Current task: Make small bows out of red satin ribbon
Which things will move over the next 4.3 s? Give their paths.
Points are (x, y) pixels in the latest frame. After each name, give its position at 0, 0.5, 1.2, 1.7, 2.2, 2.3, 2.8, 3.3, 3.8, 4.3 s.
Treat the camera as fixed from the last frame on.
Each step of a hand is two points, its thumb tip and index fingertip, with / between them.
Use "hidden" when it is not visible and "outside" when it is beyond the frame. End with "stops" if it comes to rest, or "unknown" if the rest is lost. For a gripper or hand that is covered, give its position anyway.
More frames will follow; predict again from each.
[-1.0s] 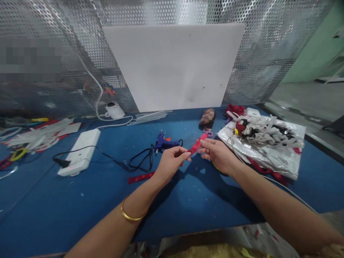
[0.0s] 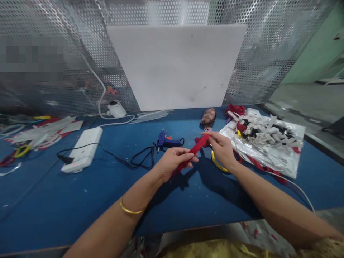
red satin ribbon: (197, 148) (195, 152) (186, 139) (183, 146) (187, 145) (187, 147) (186, 149) (184, 149) (188, 149) (200, 162)
left hand: (196, 155)/(196, 156) (197, 157)/(200, 158) (185, 142)/(183, 129) (180, 139)/(175, 125) (193, 149)/(189, 136) (193, 149)/(190, 137) (188, 145)/(185, 134) (183, 145)/(178, 127) (186, 150)/(182, 130) (192, 176)/(205, 158)
right hand: (209, 138)/(201, 134) (204, 142)/(197, 142) (195, 150)/(191, 146) (196, 158)/(187, 157) (192, 154)/(193, 155) (192, 153)/(195, 158) (192, 157)/(193, 159) (195, 160)/(188, 154) (199, 159)/(192, 159) (203, 153)/(198, 153)

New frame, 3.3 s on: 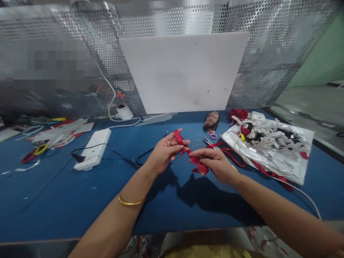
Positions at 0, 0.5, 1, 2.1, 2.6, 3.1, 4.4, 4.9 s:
red satin ribbon: (188, 150) (191, 151) (202, 164) (190, 148) (188, 146) (188, 145) (186, 142) (188, 145)
left hand: (186, 147)/(181, 129) (189, 151)/(186, 133) (194, 177)/(207, 160) (191, 156)/(189, 132) (191, 153)/(189, 132) (190, 154)/(188, 131) stops
right hand: (198, 162)/(191, 156) (202, 161)/(194, 161) (205, 155)/(201, 155) (197, 157)/(201, 153) (199, 159)/(193, 155) (197, 164)/(193, 161) (200, 151)/(202, 152) (198, 159)/(193, 157)

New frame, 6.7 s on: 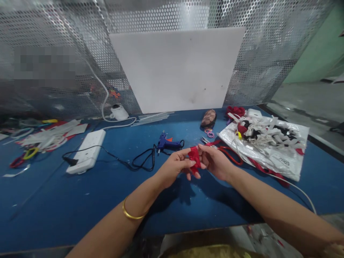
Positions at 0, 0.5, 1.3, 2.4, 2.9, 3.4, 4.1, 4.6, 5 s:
red satin ribbon: (194, 159) (194, 161) (193, 160) (193, 158) (191, 153) (192, 154) (192, 167) (191, 166) (192, 160)
left hand: (197, 163)/(203, 152) (196, 165)/(201, 149) (195, 164)/(200, 147) (195, 162)/(200, 148) (192, 156)/(195, 142) (196, 156)/(197, 145) (198, 163)/(201, 166) (188, 149)/(198, 163) (189, 146)/(199, 163)
right hand: (199, 146)/(193, 154) (194, 160)/(191, 159) (196, 161)/(199, 163) (195, 155)/(195, 158) (198, 152)/(198, 153) (202, 149)/(202, 152) (194, 160)/(195, 163) (197, 168)/(185, 166) (193, 171)/(192, 176)

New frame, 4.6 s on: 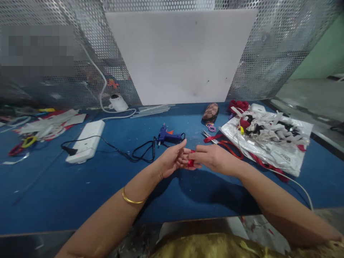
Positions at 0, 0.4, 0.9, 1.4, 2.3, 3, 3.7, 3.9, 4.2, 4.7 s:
red satin ribbon: (191, 159) (192, 153) (195, 147) (195, 145) (192, 143) (191, 147) stops
left hand: (189, 142)/(199, 157) (190, 139)/(199, 156) (193, 144)/(198, 146) (197, 146)/(195, 150) (192, 144)/(191, 147) (194, 147)/(193, 150) (195, 148)/(193, 148) (194, 146)/(194, 147) (195, 146)/(194, 148) (193, 150)/(194, 149)
right hand: (197, 161)/(186, 159) (193, 164)/(192, 168) (201, 142)/(200, 142) (199, 144)/(199, 144) (195, 146)/(195, 146) (196, 145)/(196, 146) (197, 145)/(195, 146) (196, 146)/(193, 145) (197, 146)/(192, 145) (197, 150)/(193, 151)

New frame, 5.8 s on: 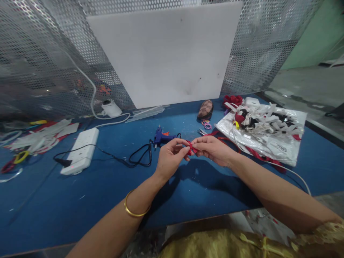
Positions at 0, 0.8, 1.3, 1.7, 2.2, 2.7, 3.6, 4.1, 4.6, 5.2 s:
left hand: (192, 148)/(190, 146) (190, 148)/(186, 147) (193, 149)/(189, 150) (188, 145)/(188, 151) (185, 143)/(184, 148) (187, 141)/(185, 146) (185, 145)/(181, 151) (184, 143)/(180, 150) (186, 144)/(181, 150) (184, 141)/(181, 146)
right hand: (192, 146)/(192, 149) (191, 147)/(194, 151) (192, 146)/(192, 149) (194, 145)/(193, 145) (197, 141)/(197, 135) (192, 143)/(195, 150) (191, 148)/(196, 155) (191, 149)/(198, 157) (190, 154)/(199, 162) (195, 137)/(195, 142)

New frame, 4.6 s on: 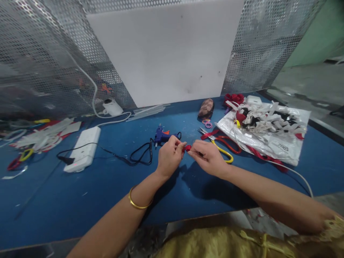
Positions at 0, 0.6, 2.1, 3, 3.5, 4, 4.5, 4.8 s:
red satin ribbon: (187, 148) (187, 145) (191, 147) (190, 149) (189, 146) (191, 139) (187, 143) (184, 144)
left hand: (185, 143)/(181, 149) (183, 140)/(180, 145) (190, 148)/(188, 136) (186, 149)/(187, 137) (184, 143)/(179, 134) (189, 145)/(186, 140) (187, 144)/(187, 146) (189, 144)/(190, 149)
right hand: (190, 153)/(199, 160) (195, 135)/(194, 141) (193, 148)/(190, 148) (195, 148)/(191, 148) (193, 147)/(193, 145) (192, 141)/(195, 139) (192, 145)/(190, 141) (193, 145)/(190, 145)

